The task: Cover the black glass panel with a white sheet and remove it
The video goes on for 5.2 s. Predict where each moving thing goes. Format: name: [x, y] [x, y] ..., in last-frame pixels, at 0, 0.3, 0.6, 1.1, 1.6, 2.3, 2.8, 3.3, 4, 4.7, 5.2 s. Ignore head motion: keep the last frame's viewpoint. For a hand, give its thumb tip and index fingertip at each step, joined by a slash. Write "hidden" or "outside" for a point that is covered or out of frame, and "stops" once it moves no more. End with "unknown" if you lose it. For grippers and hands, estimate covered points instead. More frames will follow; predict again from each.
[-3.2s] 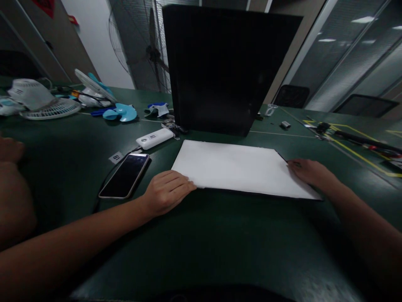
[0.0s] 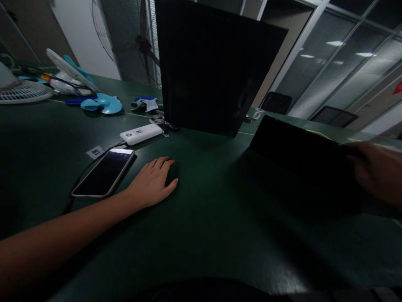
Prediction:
black glass panel: [301, 166] [300, 165] [294, 169] [293, 165] [274, 173] [218, 196] [217, 183] [227, 182] [222, 173] stops
glossy white sheet: hidden hidden hidden hidden [302, 157] [302, 157] [302, 157] [302, 157] [307, 163] [311, 167] [310, 168]
left hand: [177, 179]/[174, 162] [177, 179]/[174, 163] [177, 179]/[173, 162] [177, 179]/[174, 162] [177, 179]/[173, 162] [174, 178]/[181, 178] [179, 193]/[188, 174] [176, 224]/[198, 187] [181, 211]/[194, 189] [182, 191]/[179, 168] [176, 180]/[173, 170]
right hand: [345, 161]/[347, 149] [325, 157]/[341, 157] [318, 164]/[325, 163] [316, 162]/[317, 155] unknown

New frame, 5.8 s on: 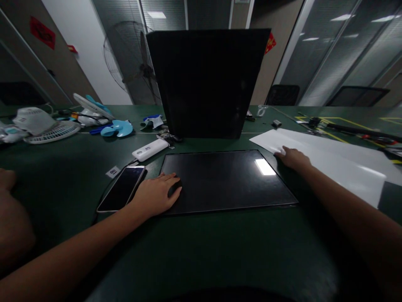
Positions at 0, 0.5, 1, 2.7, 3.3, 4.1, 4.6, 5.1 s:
glossy white sheet: [317, 164] [318, 163] [299, 146] [223, 178] [187, 166] hidden hidden hidden
thin white sheet: [352, 153] [352, 153] hidden [340, 158] [254, 169] [222, 180] stops
thin white sheet: hidden hidden hidden hidden [334, 154] [334, 154] [334, 158] [325, 150]
left hand: [179, 188]/[179, 179] [179, 188]/[179, 180] [180, 187]/[179, 169] [184, 213]/[191, 199] [180, 200]/[199, 198] [179, 209]/[190, 205] [180, 208]/[191, 205] [182, 212]/[192, 206]
right hand: [275, 152]/[283, 150] [283, 154]/[285, 147] [279, 145]/[284, 148] [317, 160]/[315, 157] [259, 191]/[240, 184] [291, 154]/[292, 146] [305, 156]/[313, 155] unknown

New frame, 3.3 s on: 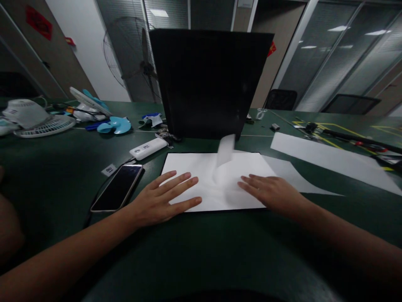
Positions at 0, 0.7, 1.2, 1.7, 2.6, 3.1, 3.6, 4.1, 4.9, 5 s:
thin white sheet: [254, 172] [223, 181] [222, 180] [222, 180] [222, 180] [222, 180] [222, 180] [222, 180] hidden hidden
thin white sheet: [333, 159] [333, 159] [331, 163] [324, 155] [308, 139] [233, 175] [231, 179] [221, 172] [226, 177] [225, 178]
left hand: [180, 201]/[200, 200] [179, 210]/[190, 207] [179, 209]/[191, 206] [181, 214]/[192, 208] [183, 213]/[191, 201] [184, 208]/[198, 195] [186, 210]/[199, 191] [182, 194]/[176, 166] [178, 187]/[166, 162] [173, 185]/[169, 159]
right hand: [259, 194]/[240, 186] [290, 158]/[291, 150] [303, 160]/[311, 160] unknown

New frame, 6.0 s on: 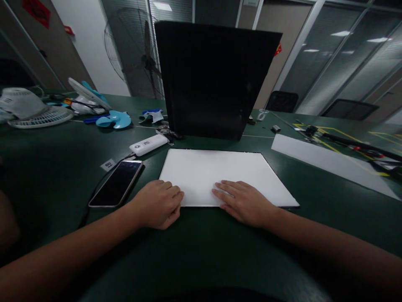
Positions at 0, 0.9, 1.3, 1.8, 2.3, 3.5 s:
thin white sheet: [330, 162] [329, 162] [328, 164] [288, 122] [226, 176] [221, 174]
left hand: [178, 207]/[182, 200] [186, 209]/[187, 191] [186, 211]/[189, 189] [188, 206]/[184, 173] [188, 207]/[173, 167] [186, 205]/[176, 179]
right hand: [222, 207]/[213, 193] [311, 167]/[320, 166] [312, 166]/[314, 169] [293, 155]/[291, 149] [236, 201]/[220, 191] [225, 206]/[213, 194]

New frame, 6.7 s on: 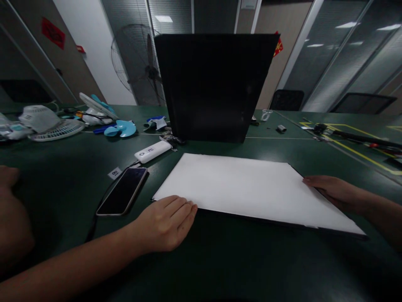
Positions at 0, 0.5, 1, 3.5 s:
black glass panel: [245, 195] [310, 219] [339, 226] [218, 182]
thin white sheet: [244, 189] [310, 210] [339, 192] hidden
left hand: [194, 213]/[198, 211] [247, 208]/[245, 205] [291, 187]/[295, 183] [183, 225]/[213, 207]

